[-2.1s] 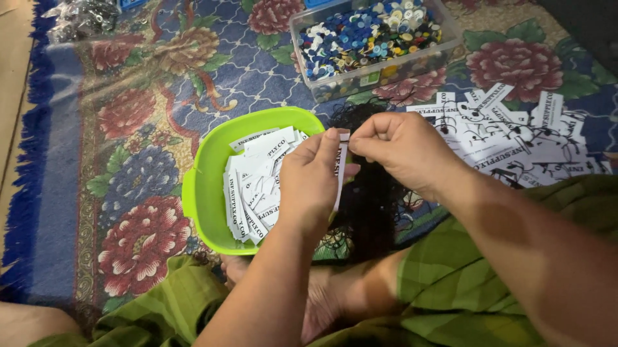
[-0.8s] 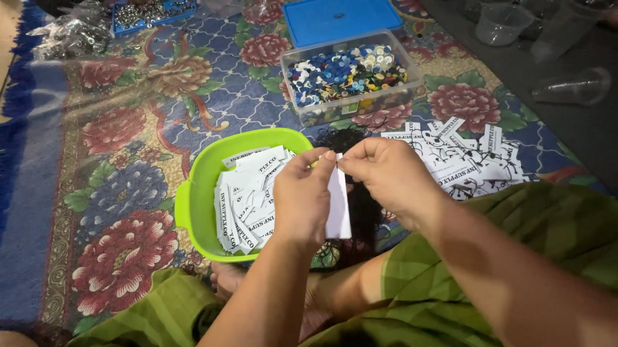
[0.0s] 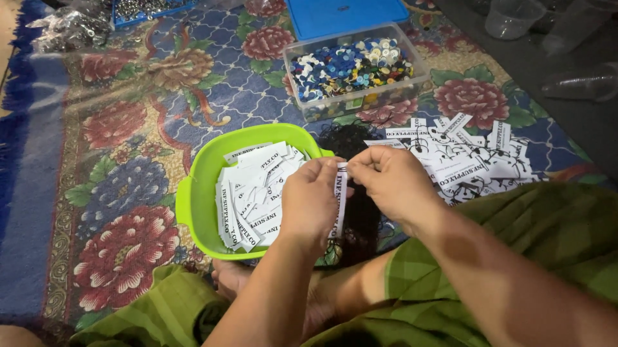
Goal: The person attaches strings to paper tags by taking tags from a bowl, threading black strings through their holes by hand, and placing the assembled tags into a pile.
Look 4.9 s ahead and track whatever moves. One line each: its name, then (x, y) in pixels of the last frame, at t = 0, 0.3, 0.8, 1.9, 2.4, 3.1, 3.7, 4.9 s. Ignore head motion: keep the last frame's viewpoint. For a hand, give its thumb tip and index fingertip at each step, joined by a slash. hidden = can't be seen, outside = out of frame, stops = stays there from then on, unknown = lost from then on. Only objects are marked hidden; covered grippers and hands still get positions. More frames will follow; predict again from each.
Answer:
lime green bowl of tags: (253, 191) (253, 191) (253, 191) (253, 191) (253, 191) (264, 184) (262, 183) (254, 189)
white printed paper tag: (340, 199) (337, 200) (334, 204) (335, 194) (371, 138) (377, 142) stops
black tag string: (344, 169) (340, 168) (334, 170) (340, 164) (391, 138) hidden hidden hidden
left hand: (326, 162)/(343, 165) (325, 156)/(329, 160) (320, 163)/(322, 159) (328, 162)/(322, 157) (346, 194)/(336, 180) (282, 196)/(283, 184) (288, 231)/(288, 212) (265, 278)/(258, 261)
right hand: (355, 170)/(350, 172) (349, 171)/(343, 173) (344, 178)/(339, 174) (346, 180)/(340, 182) (396, 146)/(399, 142) (354, 193)/(349, 191) (347, 248)/(350, 244) (344, 223)/(348, 223)

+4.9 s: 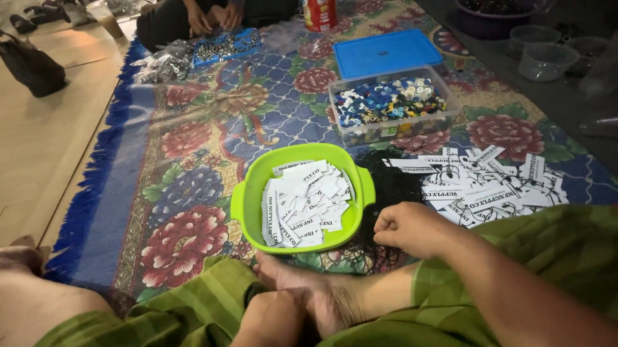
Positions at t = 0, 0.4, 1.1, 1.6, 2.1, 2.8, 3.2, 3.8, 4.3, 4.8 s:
left hand: (299, 287)/(294, 271) (293, 279)/(281, 281) (238, 244)/(226, 252) (261, 276)/(259, 270) (274, 267)/(251, 268) (220, 267)/(231, 266) (214, 303)/(221, 305) (246, 208)/(244, 210) (330, 247)/(327, 248) (370, 205)/(352, 172)
right hand: (379, 239)/(382, 241) (372, 242)/(378, 243) (346, 277)/(358, 277) (409, 221)/(413, 229) (389, 236)/(392, 245) (397, 254)/(398, 266) (399, 268)/(397, 277) (381, 243)/(377, 253) (398, 208)/(394, 206) (382, 179)/(365, 175)

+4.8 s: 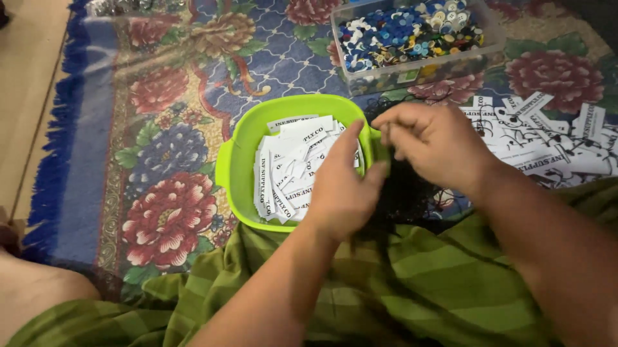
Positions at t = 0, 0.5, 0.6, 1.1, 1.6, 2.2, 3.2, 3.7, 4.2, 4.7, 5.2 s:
white printed paper tag: hidden hidden hidden hidden hidden hidden (290, 168) (346, 235) (332, 196) hidden hidden
black tag string: (388, 133) (380, 126) (382, 124) (417, 101) (368, 162) (363, 161) (361, 162) (336, 187) (336, 197) (337, 206) (337, 215)
left hand: (381, 166)/(358, 123) (401, 144)/(401, 139) (398, 144)/(398, 148) (342, 143)/(358, 152) (369, 154)/(371, 175) (289, 188)/(268, 166) (276, 185)/(280, 180) (334, 202)/(336, 182) (328, 198)/(333, 189) (328, 225)/(342, 210) (322, 221)/(335, 208)
right hand: (397, 132)/(375, 127) (390, 121)/(376, 114) (392, 122)/(379, 117) (426, 103)/(421, 102) (372, 179)/(348, 170) (374, 168)/(366, 168) (370, 168)/(363, 171) (344, 193)/(333, 188) (335, 200)/(348, 219) (343, 212)/(361, 231) (345, 207)/(351, 224)

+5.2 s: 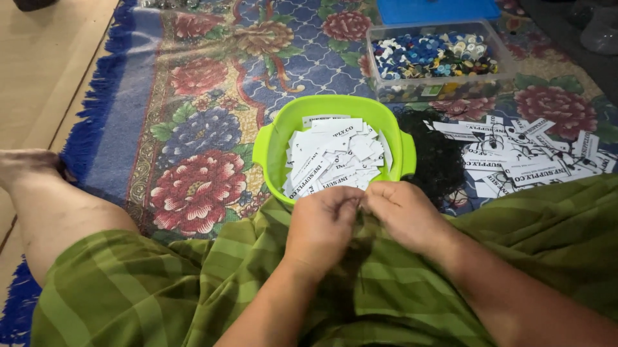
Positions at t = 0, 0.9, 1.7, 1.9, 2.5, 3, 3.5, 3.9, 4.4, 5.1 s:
white printed paper tag: hidden (346, 227) (332, 224) (336, 217) (334, 225) (331, 233) (335, 219) (340, 202) (343, 203) (340, 214)
black tag string: (362, 207) (351, 202) (346, 194) (342, 201) (340, 201) (338, 200) (338, 202) hidden hidden (342, 199)
left hand: (350, 209)/(362, 200) (343, 202)/(324, 166) (326, 200)/(325, 194) (330, 203)/(328, 193) (340, 191)/(355, 207) (328, 193)/(331, 193) (327, 193)/(338, 203) (349, 198)/(343, 195) (337, 202)/(341, 195) (331, 192)/(337, 184)
right hand: (369, 201)/(374, 218) (359, 206)/(352, 209) (351, 208)/(348, 192) (352, 211)/(346, 209) (350, 211)/(344, 216) (349, 206)/(343, 203) (349, 210)/(343, 209) (344, 209)/(343, 213) (344, 212)/(344, 212) (342, 209)/(338, 207)

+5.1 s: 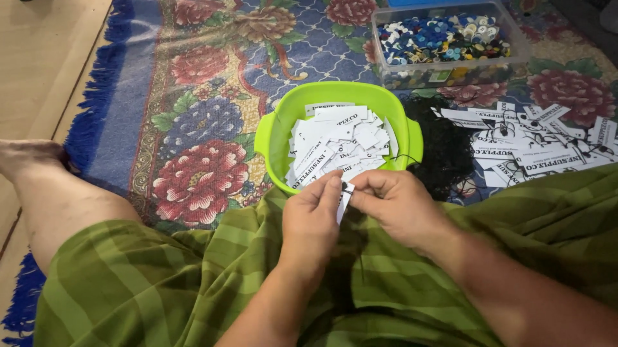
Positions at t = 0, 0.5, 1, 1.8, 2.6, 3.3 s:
lime green bowl of tags: (338, 139) (338, 139) (338, 139) (338, 139) (312, 150) (305, 153)
white printed paper tag: (344, 203) (334, 213) (340, 193) (361, 208) (480, 116) (480, 116)
black tag string: (346, 188) (341, 187) (342, 185) (372, 174) hidden hidden
left hand: (334, 181)/(340, 172) (327, 173)/(339, 194) (359, 186)/(363, 204) (367, 178)/(358, 207) (336, 214)/(327, 220) (359, 193)/(346, 171)
right hand: (345, 198)/(341, 196) (350, 191)/(344, 188) (351, 199)/(349, 201) (374, 177)/(373, 181) (474, 139)/(469, 136) (422, 126)/(406, 118)

